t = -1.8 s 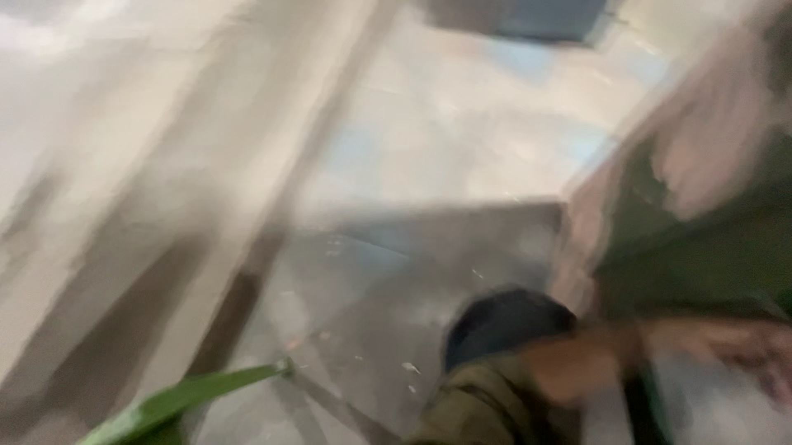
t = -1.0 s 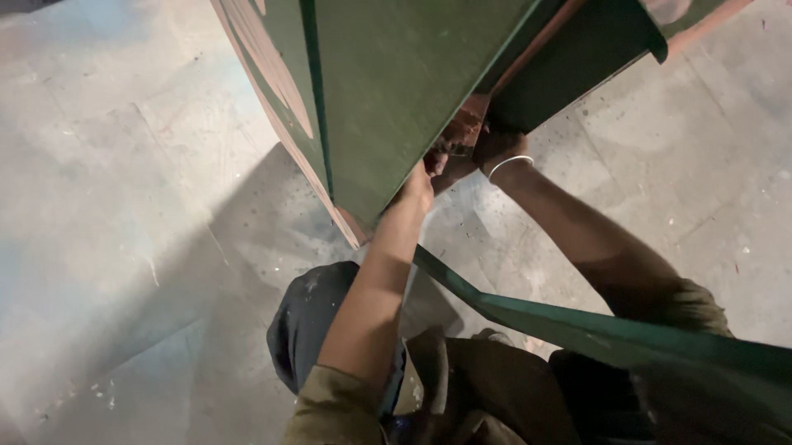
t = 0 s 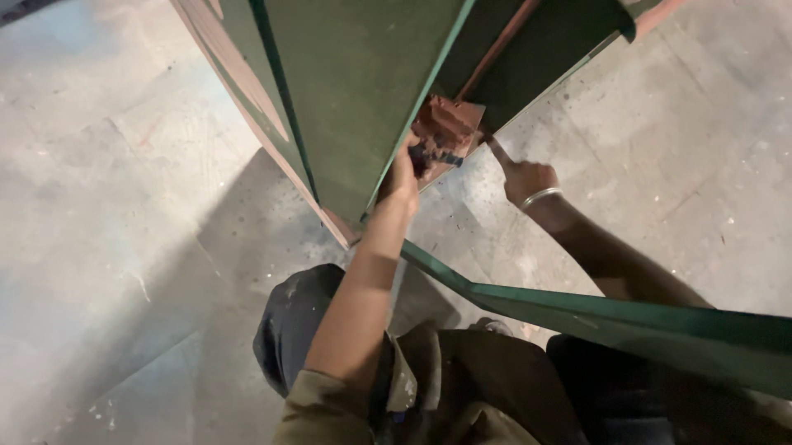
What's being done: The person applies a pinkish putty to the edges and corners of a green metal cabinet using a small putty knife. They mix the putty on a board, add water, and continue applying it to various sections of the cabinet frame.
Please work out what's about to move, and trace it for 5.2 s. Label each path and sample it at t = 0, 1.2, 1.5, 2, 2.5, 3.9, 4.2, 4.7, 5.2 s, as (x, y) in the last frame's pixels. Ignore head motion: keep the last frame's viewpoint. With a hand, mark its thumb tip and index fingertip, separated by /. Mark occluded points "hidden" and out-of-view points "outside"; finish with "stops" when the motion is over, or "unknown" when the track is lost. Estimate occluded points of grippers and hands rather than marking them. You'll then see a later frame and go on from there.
small putty knife: (448, 132) (410, 135) (403, 133) (417, 143) (407, 140) (422, 172) (396, 133) (381, 118) (400, 121)
left hand: (407, 133)/(410, 134) (382, 143)/(389, 125) (377, 143)/(377, 120) (384, 149)/(390, 145) (369, 146)/(379, 131) (390, 162)/(406, 149) (359, 135)/(371, 120) (343, 127)/(351, 124) (363, 122)/(371, 125)
right hand: (509, 179)/(495, 141) (437, 149)/(434, 123) (440, 135)/(438, 116) (451, 149)/(445, 115) (438, 157)/(441, 121) (479, 199)/(464, 151) (417, 130)/(418, 110) (406, 67)/(394, 73) outside

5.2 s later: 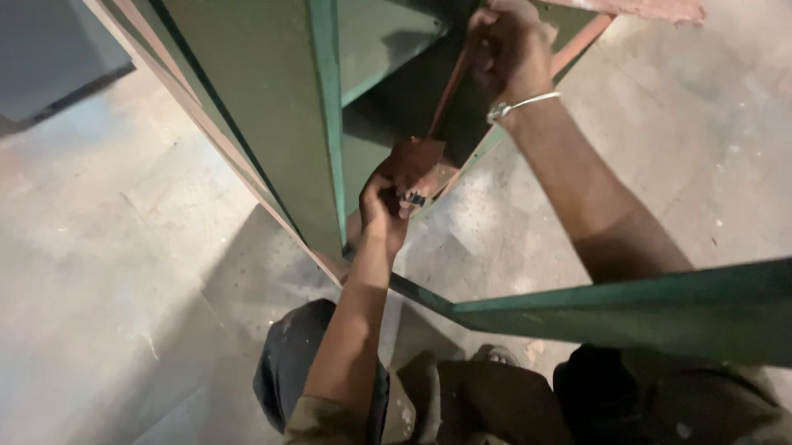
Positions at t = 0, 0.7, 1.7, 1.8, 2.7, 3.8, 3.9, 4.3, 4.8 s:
small putty knife: (418, 171) (477, 197) (469, 186) (462, 189) (434, 211) (420, 180) (419, 189) (430, 198) (403, 187)
left hand: (386, 175)/(393, 178) (445, 201)/(462, 182) (435, 190)/(453, 166) (433, 185)/(447, 171) (398, 199)/(414, 179) (387, 191)/(389, 178) (388, 196)/(393, 184) (383, 192)/(393, 183) (372, 196)/(377, 186)
right hand: (506, 9)/(495, 9) (579, 174)/(518, 164) (533, 69)/(523, 28) (531, 93)/(509, 52) (426, 116)/(447, 101) (426, 190)/(419, 159) (445, 199)/(437, 163) (461, 203)/(455, 190) (439, 194)/(445, 190)

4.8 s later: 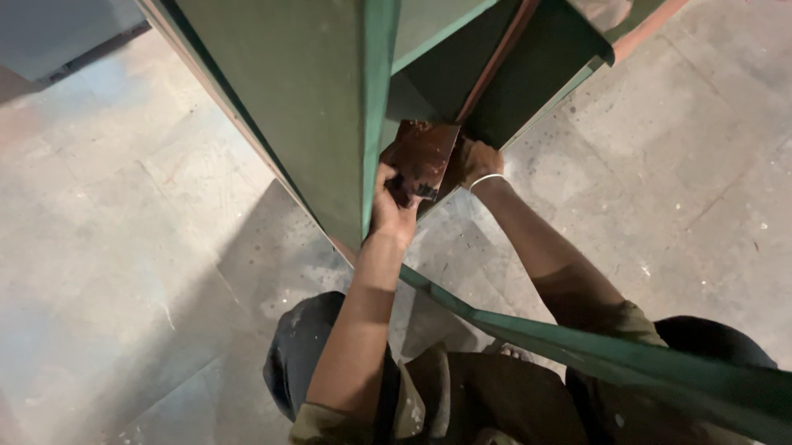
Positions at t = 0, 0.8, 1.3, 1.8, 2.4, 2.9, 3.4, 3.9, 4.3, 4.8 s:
small putty knife: (424, 158) (432, 156) (436, 151) (442, 160) (463, 161) (482, 205) (502, 235) (504, 207) (519, 218) (524, 222)
left hand: (390, 168)/(396, 156) (397, 165)/(405, 147) (402, 161)/(410, 139) (408, 168)/(415, 145) (428, 162)/(438, 147) (444, 186)/(449, 188) (474, 210)/(496, 198) (475, 184)/(487, 191) (488, 198)/(504, 191) (497, 200)/(521, 188)
right hand: (459, 166)/(466, 162) (490, 185)/(489, 155) (464, 169)/(470, 157) (473, 171)/(467, 140) (487, 185)/(492, 178) (527, 220)/(510, 148) (559, 220)/(519, 184) (533, 252)/(502, 202) (586, 253)/(554, 183) (615, 244)/(583, 203)

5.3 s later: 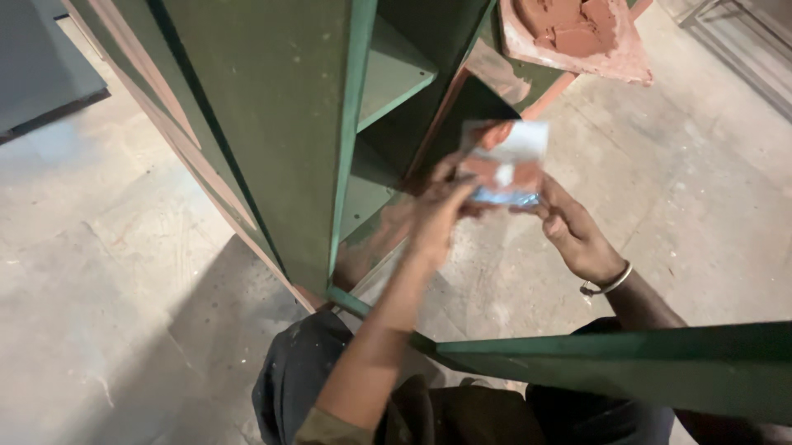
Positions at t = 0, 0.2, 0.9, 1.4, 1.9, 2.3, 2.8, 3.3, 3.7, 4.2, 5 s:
small putty knife: (506, 166) (578, 96) outside (538, 4) (496, 84) (519, 64) (484, 87) (485, 98) (500, 96) (508, 86) (545, 132)
left hand: (469, 184)/(471, 165) (540, 150)/(539, 143) (480, 165)/(488, 154) (471, 170)/(479, 161) (472, 160)/(478, 150) (461, 169)/(467, 160) (462, 171)/(465, 162) (462, 176)/(465, 169) (458, 175)/(461, 165) (453, 177)/(455, 167) (464, 175)/(468, 165)
right hand: (543, 214)/(529, 179) (593, 117)/(579, 120) outside (549, 14)/(555, 4) (513, 90)/(490, 88) (527, 82)/(519, 62) (493, 109)/(478, 92) (469, 110)/(455, 92) (515, 117)/(500, 88) (524, 124)/(514, 100) (573, 101)/(569, 109)

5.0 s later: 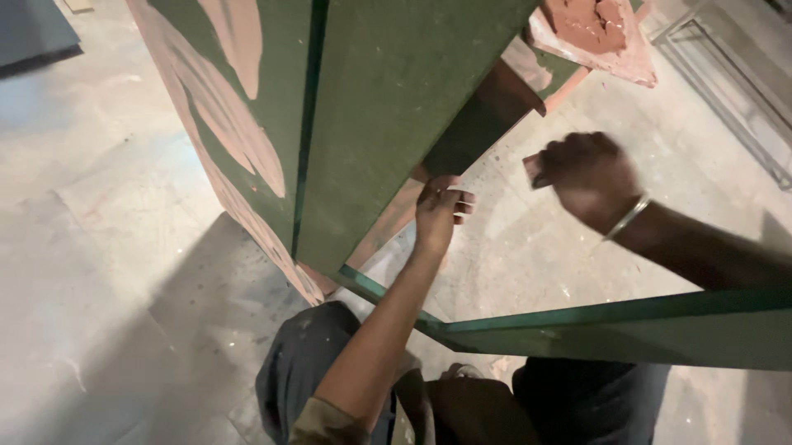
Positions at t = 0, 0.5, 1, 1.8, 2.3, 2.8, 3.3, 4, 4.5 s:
small putty knife: (542, 168) (602, 147) (554, 113) (489, 67) (468, 20) (470, 35) (506, 99) outside outside
left hand: (454, 194)/(459, 183) (496, 183)/(481, 128) (517, 194)/(542, 145) (467, 178)/(476, 182) (476, 246)/(480, 216) (516, 135)/(499, 119) (472, 168)/(475, 166) outside outside
right hand: (573, 141)/(569, 149) (613, 164)/(604, 155) (628, 193)/(626, 190) (500, 76)/(496, 79) (467, 26)/(472, 18) (460, 54)/(471, 47) (520, 96)/(506, 96) outside outside

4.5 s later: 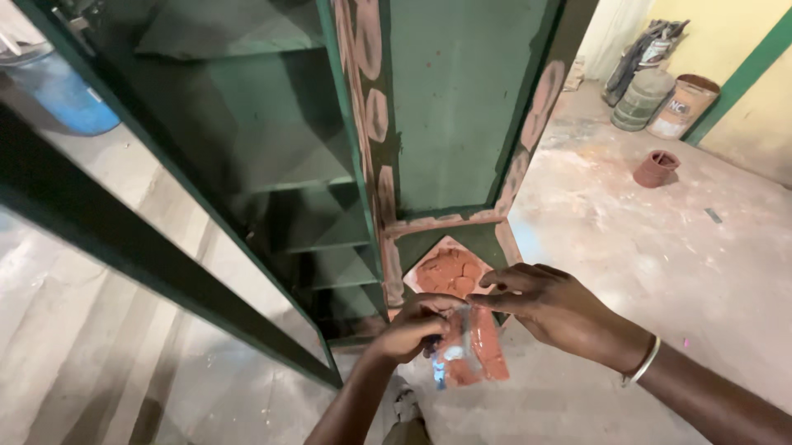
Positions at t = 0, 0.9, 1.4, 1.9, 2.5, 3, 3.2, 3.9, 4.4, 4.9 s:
small putty knife: (470, 346) (440, 177) (434, 175) (438, 180) (443, 176) (441, 186) (436, 183) (431, 182) (429, 181) (439, 181)
left hand: (446, 326)/(467, 308) (420, 178)/(427, 162) (416, 179)/(422, 162) (419, 181)/(426, 165) (423, 180)/(433, 165) (421, 187)/(426, 171) (419, 185)/(426, 169) (413, 185)/(419, 173) (410, 183)/(417, 170) (415, 180)/(423, 167)

